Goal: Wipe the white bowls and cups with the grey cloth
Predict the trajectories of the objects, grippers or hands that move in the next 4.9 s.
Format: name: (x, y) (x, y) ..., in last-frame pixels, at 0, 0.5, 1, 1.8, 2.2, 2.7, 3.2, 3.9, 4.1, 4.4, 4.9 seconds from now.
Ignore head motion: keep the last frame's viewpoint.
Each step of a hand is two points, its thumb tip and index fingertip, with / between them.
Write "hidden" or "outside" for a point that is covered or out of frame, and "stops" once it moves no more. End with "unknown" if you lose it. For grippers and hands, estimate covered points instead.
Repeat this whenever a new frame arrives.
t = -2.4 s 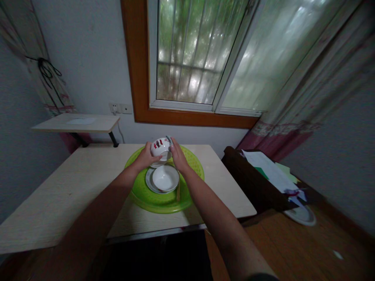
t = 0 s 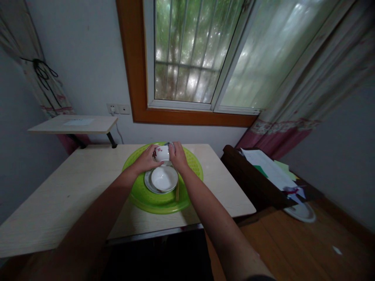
white bowl with red pattern: (162, 154) (160, 150) (155, 147) (156, 147) (155, 148) (157, 143) (160, 146) stops
grey cloth: (169, 146) (171, 145) (159, 146) (164, 143) (163, 143) (167, 153) (173, 148) (171, 146) (167, 142) (161, 142) (168, 144)
left hand: (163, 163)/(161, 148) (161, 158)/(154, 148) (157, 156)/(152, 147) (159, 156)/(151, 148) (158, 156)/(151, 148) (157, 152)/(147, 143) (158, 155)/(152, 141) (160, 157)/(156, 147) (158, 157)/(155, 149) (157, 156)/(154, 149) (160, 155)/(154, 146)
right hand: (170, 145)/(168, 147) (173, 144)/(170, 140) (158, 155)/(153, 146) (162, 152)/(160, 141) (159, 154)/(154, 144) (166, 147)/(169, 137) (163, 152)/(170, 139) (163, 154)/(166, 139) (160, 156)/(159, 142) (156, 159)/(150, 149) (164, 150)/(168, 136)

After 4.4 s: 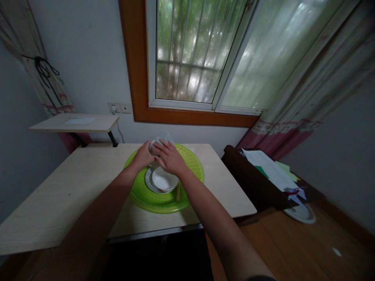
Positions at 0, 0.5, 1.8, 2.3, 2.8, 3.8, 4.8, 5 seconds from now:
grey cloth: (162, 141) (169, 143) (172, 142) (164, 143) (162, 145) stops
left hand: (157, 156)/(155, 148) (161, 154)/(155, 146) (161, 155)/(154, 144) (160, 154)/(153, 145) (157, 149)/(147, 142) (158, 152)/(150, 144) (160, 156)/(154, 147) (159, 156)/(154, 147)
right hand: (157, 158)/(152, 148) (165, 149)/(169, 135) (171, 146)/(173, 135) (164, 151)/(164, 137) (165, 148)/(165, 136) (161, 151)/(158, 140) (162, 153)/(158, 141) (160, 153)/(156, 142)

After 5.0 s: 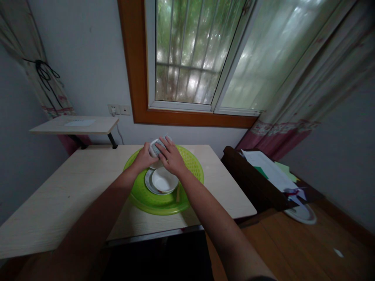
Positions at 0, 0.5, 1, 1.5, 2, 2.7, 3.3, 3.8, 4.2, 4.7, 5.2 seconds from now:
grey cloth: (159, 146) (170, 147) (162, 146) (173, 148) (173, 147) (166, 145) (171, 145) (173, 155) (172, 151) (171, 145) (161, 147)
right hand: (160, 155)/(155, 144) (172, 146)/(169, 139) (165, 151)/(161, 140) (165, 150)/(170, 138) (166, 152)/(170, 139) (165, 152)/(165, 140) (171, 146)/(168, 139) (173, 145)/(168, 142) unknown

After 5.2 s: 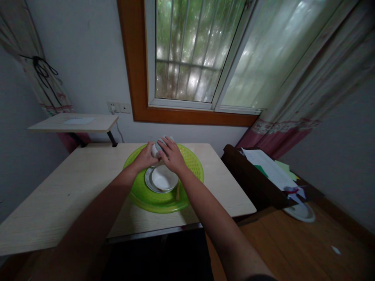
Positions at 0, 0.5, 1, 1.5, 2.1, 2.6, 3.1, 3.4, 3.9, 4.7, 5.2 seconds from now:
white bowl with red pattern: (158, 149) (160, 149) (158, 150) (157, 148) (156, 144) (156, 147) (154, 141) (157, 147) stops
grey cloth: (161, 145) (170, 145) (164, 146) (166, 145) (166, 147) (161, 143) (163, 146) (165, 144) (171, 145) (170, 146) (164, 148)
left hand: (160, 158)/(157, 147) (161, 158)/(156, 146) (159, 158)/(157, 147) (160, 157)/(155, 146) (159, 153)/(149, 142) (159, 156)/(154, 146) (156, 149)/(146, 141) (160, 157)/(154, 146) (160, 157)/(154, 146) (158, 156)/(153, 143) (158, 157)/(154, 148)
right hand: (161, 152)/(158, 142) (170, 145)/(168, 138) (166, 148)/(162, 139) (166, 148)/(164, 138) (168, 146)/(169, 137) (160, 152)/(156, 141) (167, 148)/(167, 138) (165, 149)/(164, 138) (171, 144)/(169, 137) (163, 154)/(168, 138) (161, 157)/(163, 139)

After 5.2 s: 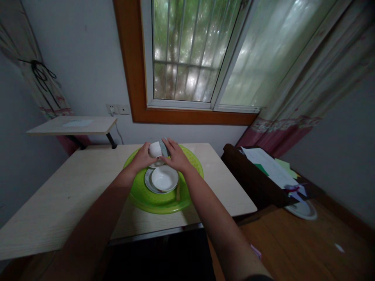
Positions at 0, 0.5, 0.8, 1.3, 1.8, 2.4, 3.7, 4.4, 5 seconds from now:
grey cloth: (164, 148) (165, 143) (167, 143) (161, 143) (166, 144) (170, 143) (171, 147) (162, 146) (171, 149)
right hand: (161, 157)/(163, 139) (165, 149)/(165, 137) (168, 147)/(166, 137) (163, 149)/(160, 138) (167, 147)/(165, 137) (170, 144)/(168, 137) (163, 153)/(168, 138) (157, 155)/(155, 145) (171, 143)/(170, 151)

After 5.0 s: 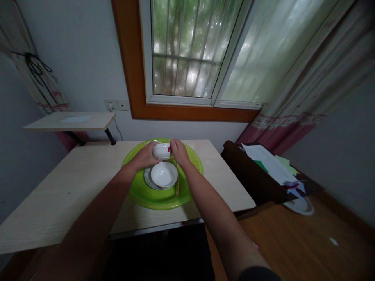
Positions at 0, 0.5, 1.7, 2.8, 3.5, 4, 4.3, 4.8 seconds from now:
white bowl with red pattern: (162, 151) (157, 146) (156, 143) (158, 143) (157, 144) (150, 146) stops
grey cloth: (171, 146) (162, 143) (166, 139) (171, 141) (170, 146) (164, 148) (162, 143) (153, 147)
left hand: (159, 160)/(160, 146) (159, 155)/(154, 144) (159, 154)/(152, 143) (158, 151)/(150, 142) (152, 140)/(147, 135) (140, 136)/(137, 137) stops
right hand: (171, 140)/(170, 148) (164, 147)/(159, 138) (166, 144)/(163, 135) (172, 140)/(169, 134) (165, 143)/(164, 136) (164, 144)/(161, 138) (164, 145)/(164, 136) (154, 157)/(146, 151)

